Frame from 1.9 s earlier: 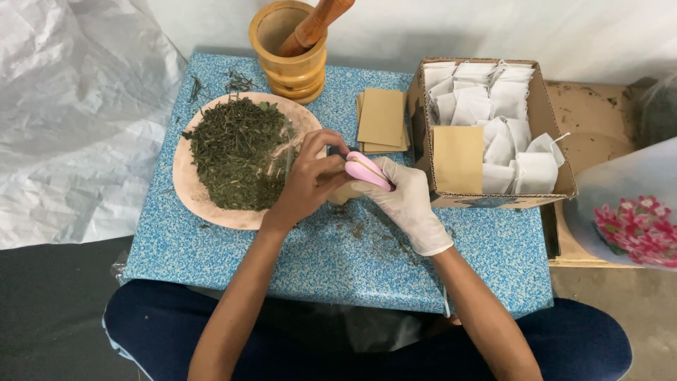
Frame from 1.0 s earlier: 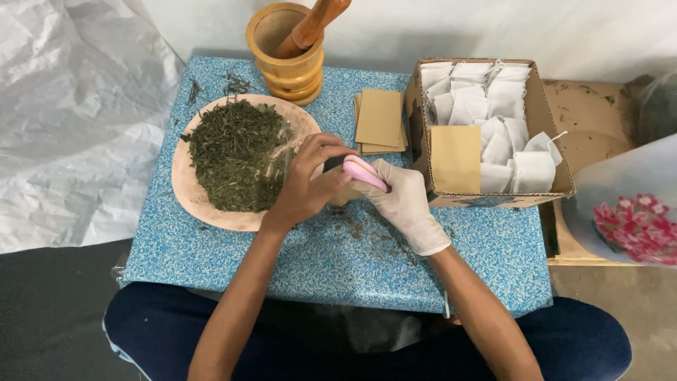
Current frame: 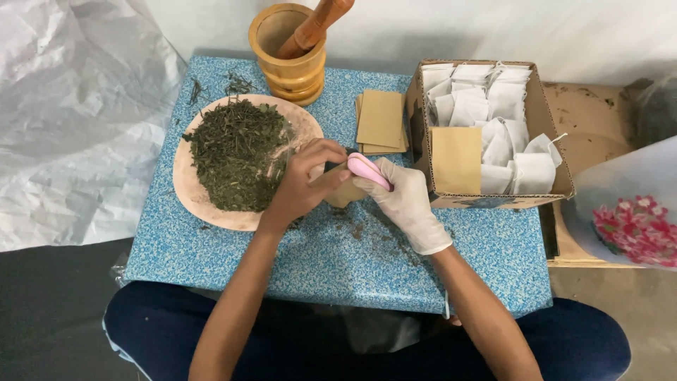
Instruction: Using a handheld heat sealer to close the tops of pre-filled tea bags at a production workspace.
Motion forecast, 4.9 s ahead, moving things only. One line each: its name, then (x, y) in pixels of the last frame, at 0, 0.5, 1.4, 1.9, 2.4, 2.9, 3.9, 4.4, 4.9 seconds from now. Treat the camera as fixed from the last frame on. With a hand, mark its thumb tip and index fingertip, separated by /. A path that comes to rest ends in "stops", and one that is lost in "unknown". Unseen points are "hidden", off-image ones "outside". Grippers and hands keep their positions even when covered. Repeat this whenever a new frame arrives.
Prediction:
brown kraft paper pouch: (343, 189) (343, 189) (344, 187) (343, 187) (341, 184) (339, 180) stops
left hand: (355, 175)/(351, 168) (352, 167)/(344, 173) (351, 163)/(340, 172) (351, 163)/(340, 170) (349, 163)/(339, 169) (344, 158)/(332, 168) (338, 155)/(327, 165) stops

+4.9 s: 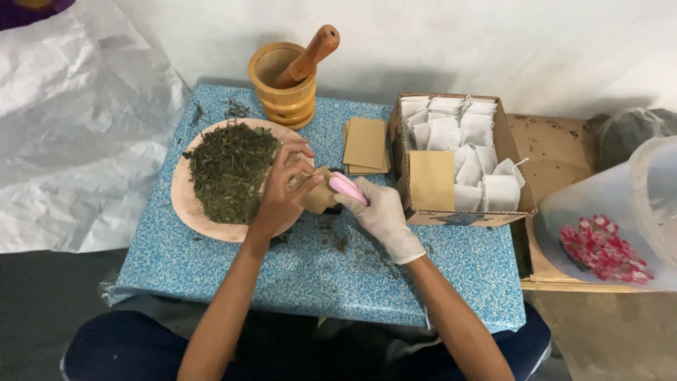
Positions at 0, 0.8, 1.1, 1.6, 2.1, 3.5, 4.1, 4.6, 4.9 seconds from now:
brown kraft paper pouch: (320, 192) (320, 195) (319, 195) (320, 195) (314, 196) (304, 186) (288, 172) (318, 187) (323, 199)
left hand: (322, 172)/(315, 182) (323, 179)/(319, 187) (322, 179)/(317, 187) (325, 181)/(318, 192) (321, 177)/(315, 189) (302, 166)/(292, 182) (279, 155)/(281, 168) (301, 170)/(310, 177) (317, 179)/(321, 196)

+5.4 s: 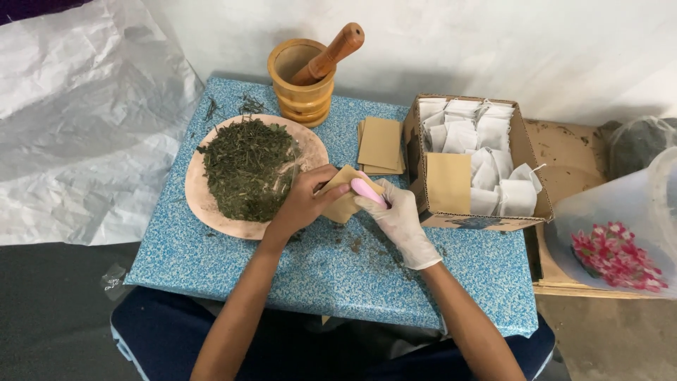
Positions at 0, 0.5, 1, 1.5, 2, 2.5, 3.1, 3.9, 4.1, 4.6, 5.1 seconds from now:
left hand: (343, 182)/(345, 190) (353, 192)/(347, 193) (353, 189)/(349, 192) (354, 192)/(351, 193) (354, 193)/(348, 195) (353, 188)/(348, 196) (349, 183)/(341, 190) (344, 179)/(335, 189) stops

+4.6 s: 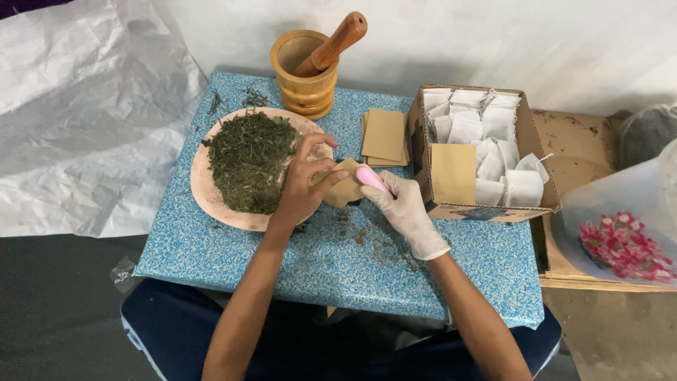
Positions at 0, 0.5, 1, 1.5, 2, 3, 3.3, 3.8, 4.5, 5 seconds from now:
pink handheld heat sealer: (374, 182) (376, 183) (375, 183) (377, 183) (376, 182) (376, 182) (383, 178) (397, 173) (402, 178) (403, 171)
brown kraft paper pouch: (343, 184) (343, 183) (341, 180) (339, 177) (336, 176) (331, 171) (309, 157) (327, 181) (347, 203) (349, 193)
left hand: (345, 168)/(335, 181) (344, 167)/(334, 180) (339, 164)/(331, 177) (336, 161)/(324, 175) (333, 160)/(319, 173) (327, 156)/(317, 172) (301, 146)/(299, 161) (321, 166)/(323, 157) (344, 178)/(370, 174) (343, 178)/(345, 183)
right hand: (363, 187)/(375, 196) (359, 188)/(373, 195) (362, 190)/(375, 196) (364, 189)/(376, 196) (365, 189)/(375, 196) (364, 187)/(373, 193) (373, 184)/(381, 192) (379, 185)/(381, 173) (365, 186)/(376, 174) (375, 178)/(385, 163)

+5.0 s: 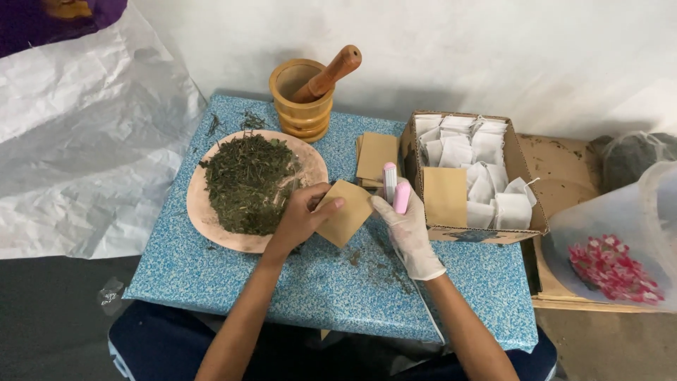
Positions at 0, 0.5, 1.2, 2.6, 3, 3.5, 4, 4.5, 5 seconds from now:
pink handheld heat sealer: (397, 193) (379, 197) (368, 203) stops
left hand: (339, 199)/(341, 203) (341, 193)/(341, 211) (344, 194)/(351, 193) (345, 196)/(336, 203) (343, 193)/(334, 204) (341, 192)/(331, 202) (339, 192)/(330, 201) (335, 189)/(326, 198) (333, 188)/(323, 197)
right hand: (369, 199)/(380, 184) (362, 202)/(373, 182) (346, 217)/(357, 191) (346, 211)/(357, 209) stops

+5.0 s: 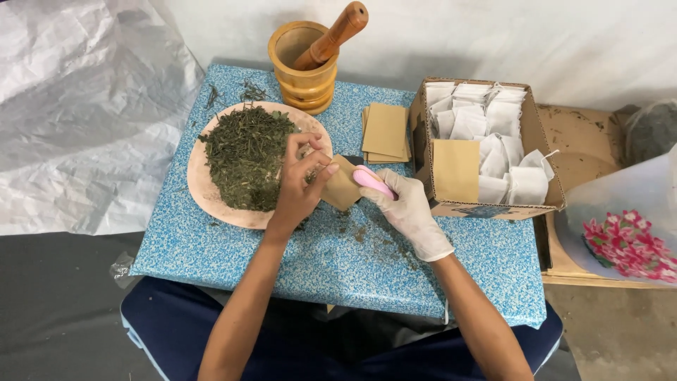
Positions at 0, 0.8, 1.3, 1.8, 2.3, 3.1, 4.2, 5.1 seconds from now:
pink handheld heat sealer: (374, 182) (375, 182) (374, 182) (382, 169) (367, 177) (394, 190) stops
brown kraft paper pouch: (340, 183) (333, 178) (330, 177) (312, 160) (326, 168) (330, 171) (455, 163) (457, 186)
left hand: (338, 164)/(327, 173) (323, 156)/(315, 167) (317, 153)/(309, 164) (291, 142)/(296, 156) (310, 149)/(315, 159) (316, 151)/(315, 156) (449, 169)/(458, 150) (494, 133)/(497, 120)
right hand: (354, 187)/(366, 187) (361, 189)/(368, 189) (359, 188)/(366, 187) (364, 175)/(386, 152) (349, 192)/(372, 157) (350, 193)/(351, 166) (485, 176)/(489, 150) (517, 126)/(523, 108)

